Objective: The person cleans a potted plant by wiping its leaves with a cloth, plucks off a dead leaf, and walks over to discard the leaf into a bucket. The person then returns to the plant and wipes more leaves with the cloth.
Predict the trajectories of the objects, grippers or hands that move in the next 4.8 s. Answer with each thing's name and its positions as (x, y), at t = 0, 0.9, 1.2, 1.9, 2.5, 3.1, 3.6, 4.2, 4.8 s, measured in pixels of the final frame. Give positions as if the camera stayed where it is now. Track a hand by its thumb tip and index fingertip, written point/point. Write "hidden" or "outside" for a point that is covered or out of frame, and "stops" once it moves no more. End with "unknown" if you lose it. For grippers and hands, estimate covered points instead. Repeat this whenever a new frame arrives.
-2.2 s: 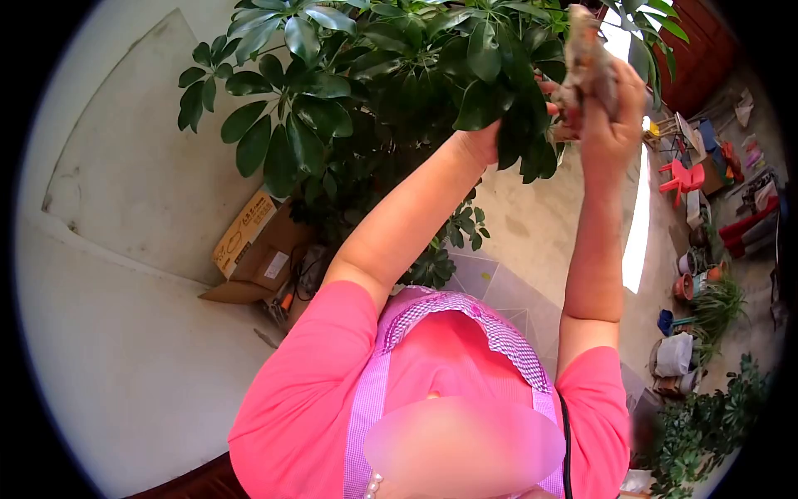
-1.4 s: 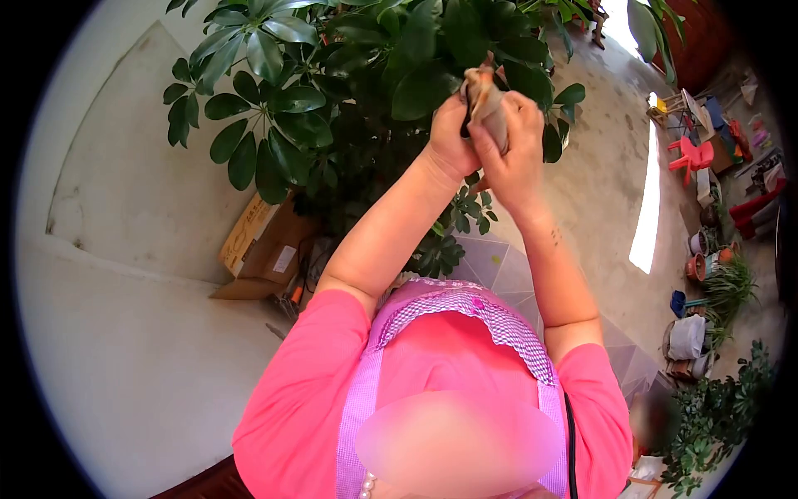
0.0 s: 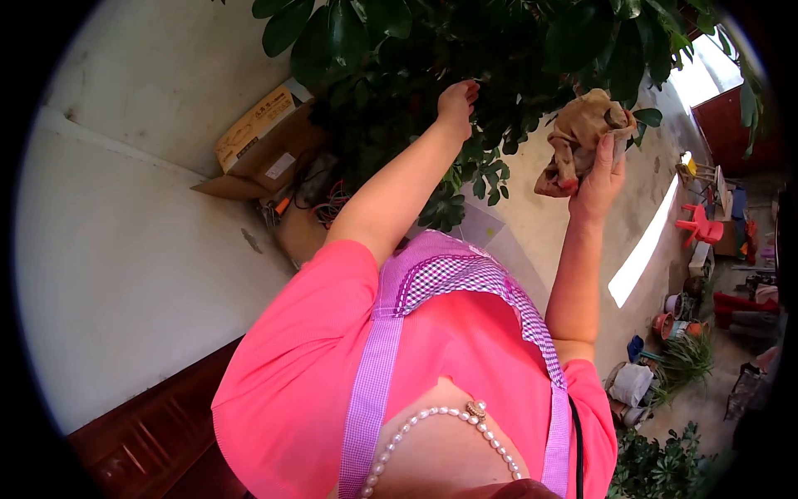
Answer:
beige cleaning cloth: (582, 137) (578, 67) (531, 87) (540, 79) (576, 125) (619, 121) (611, 117) (604, 100) (610, 49)
left hand: (467, 81)/(475, 80) (535, 26)/(572, 44) (514, 34)/(561, 60) (546, 58)/(569, 67) (531, 111)/(512, 70) (597, 97)/(623, 108) (597, 75)/(612, 82) (577, 73)/(576, 57) (579, 56)/(574, 50)
right hand: (611, 137)/(603, 119) (574, 55)/(587, 46) (519, 96)/(541, 78) (556, 92)/(555, 84) (589, 136)/(607, 115) (612, 148)/(620, 125) (615, 137)/(615, 125) (611, 113)/(611, 113) (610, 58)/(616, 48)

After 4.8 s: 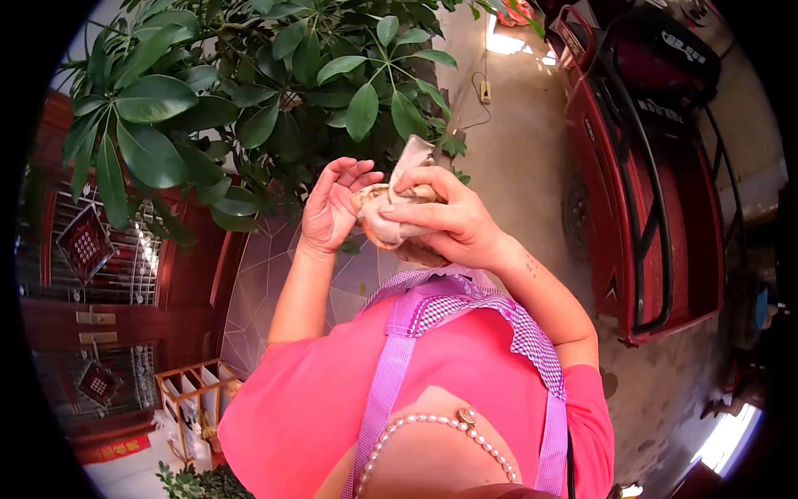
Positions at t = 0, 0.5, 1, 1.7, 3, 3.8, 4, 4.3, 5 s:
beige cleaning cloth: (399, 212) (480, 53) (393, 17) (418, 35) (471, 62) (462, 71) (460, 83) (459, 88) (502, 56)
left hand: (325, 170)/(350, 161) (342, 61)/(392, 44) (379, 49)/(385, 28) (405, 59)/(404, 44) (435, 58)/(395, 67) (439, 58)/(401, 65) (432, 71)/(394, 79) (432, 79)/(393, 92) (489, 52)/(450, 53)
right hand: (412, 237)/(389, 215) (497, 74)/(506, 37) (409, 25)/(380, 15) (436, 45)/(417, 40) (503, 63)/(471, 22) (569, 78)/(571, 81) (567, 75)/(571, 77) (551, 77)/(560, 72) (537, 60)/(518, 60)

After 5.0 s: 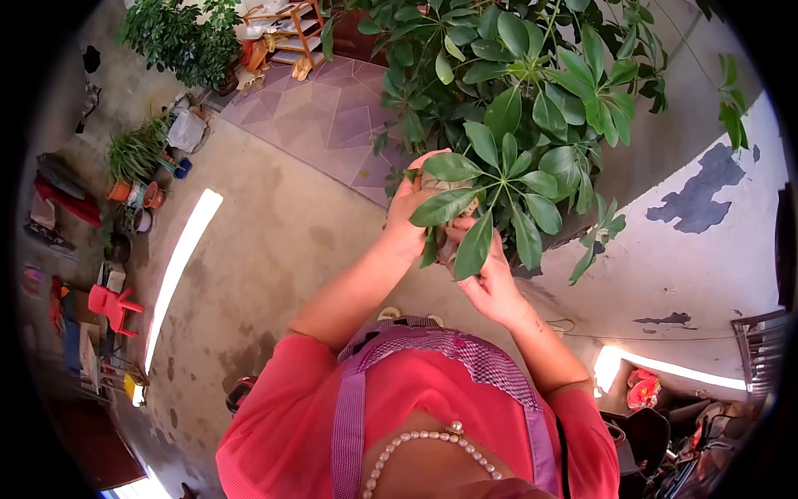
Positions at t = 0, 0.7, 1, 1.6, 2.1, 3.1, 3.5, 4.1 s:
beige cleaning cloth: (451, 215) (421, 215) (437, 198) (412, 329) (525, 348) (519, 205) (548, 256) (425, 329)
left hand: (448, 193)/(448, 155) (394, 154)/(449, 153) (378, 159)/(462, 163) (390, 162)/(427, 153) (487, 238)/(484, 234) (501, 210)/(528, 198) (473, 201)/(494, 181) (366, 146)/(418, 135)
right hand: (455, 267)/(454, 240) (423, 247)/(416, 233) (443, 192)/(442, 174) (411, 310)/(404, 289) (573, 348)/(589, 319) (519, 231)/(524, 204) (566, 230)/(567, 209) (429, 314)/(421, 278)

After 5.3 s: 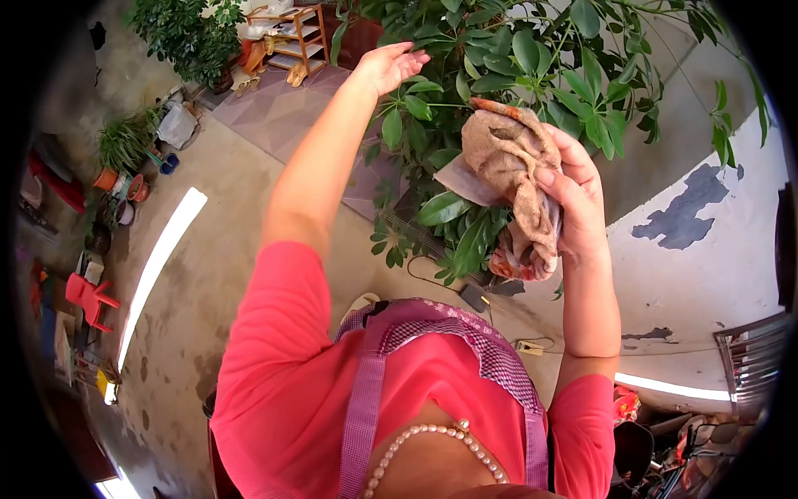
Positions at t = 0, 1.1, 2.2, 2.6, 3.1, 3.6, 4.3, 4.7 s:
beige cleaning cloth: (514, 181) (523, 76) (483, 81) (532, 136) (489, 38) (486, 35) (419, 11) (464, 104)
left hand: (403, 48)/(412, 45) (442, 2)/(490, 18) (435, 17)/(493, 31) (420, 16)/(484, 35) (445, 1)/(486, 6) (437, 8)/(492, 21) (473, 86)/(492, 66) (379, 46)/(391, 49)
right hand: (540, 173)/(531, 125) (548, 54)/(558, 32) (498, 69)/(480, 27) (550, 114)/(541, 82) (507, 54)/(483, 18) (512, 69)/(477, 33) outside (471, 77)/(460, 66)

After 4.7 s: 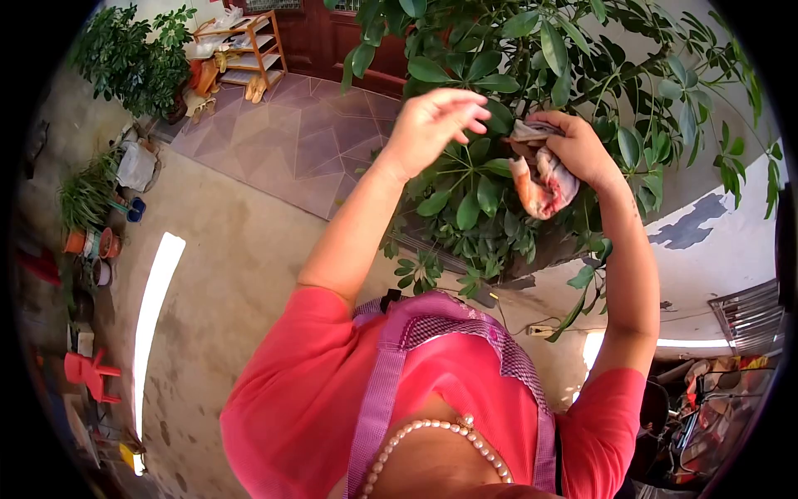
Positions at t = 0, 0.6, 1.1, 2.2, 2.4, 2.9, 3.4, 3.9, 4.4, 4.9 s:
beige cleaning cloth: (540, 168) (545, 174) (543, 176) (484, 80) (461, 47) (478, 53) (456, 243) (564, 113) (559, 162) (515, 80)
left hand: (470, 108)/(477, 108) (447, 87)/(461, 96) (425, 87)/(444, 87) (420, 36)/(448, 19) (409, 35)/(469, 29) (415, 40)/(471, 32) (410, 57)/(465, 58) (447, 70)/(505, 65) (472, 81)/(501, 80) (464, 49)/(492, 35)
right hand: (550, 140)/(530, 120) (555, 157)/(539, 136) (557, 159)/(540, 135) (507, 85)/(477, 42) (481, 53)/(453, 19) (507, 58)/(471, 23) (487, 232)/(442, 228) (591, 111)/(584, 61) (582, 163)/(567, 137) (535, 82)/(513, 40)

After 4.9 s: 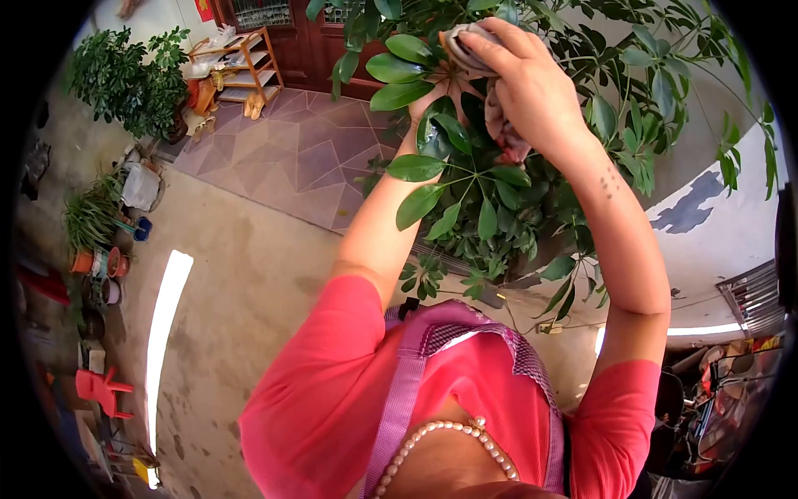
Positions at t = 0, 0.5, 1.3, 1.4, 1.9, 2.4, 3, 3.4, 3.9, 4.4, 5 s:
beige cleaning cloth: (484, 75) (487, 49) (463, 108) (501, 145) (521, 110) (508, 116) (514, 119) (509, 127) (465, 72) (440, 65) (439, 92)
left hand: (437, 52)/(463, 35) (453, 61)/(474, 50) (551, 127)/(549, 107) (552, 131)/(552, 113) (406, 103)/(410, 100) (410, 48)/(428, 39) (393, 43)/(443, 38) (389, 35)/(456, 22) (396, 29)/(467, 32) (386, 31)/(461, 33) (401, 26)/(471, 33)
right hand: (504, 74)/(477, 36) (496, 86)/(477, 55) (469, 80)/(429, 59) (475, 102)/(452, 90) (530, 81)/(509, 68) (518, 86)/(500, 70) (528, 99)/(502, 80) (524, 112)/(495, 97) (493, 71)/(468, 36) (465, 85)/(441, 61) (468, 89)/(433, 71)

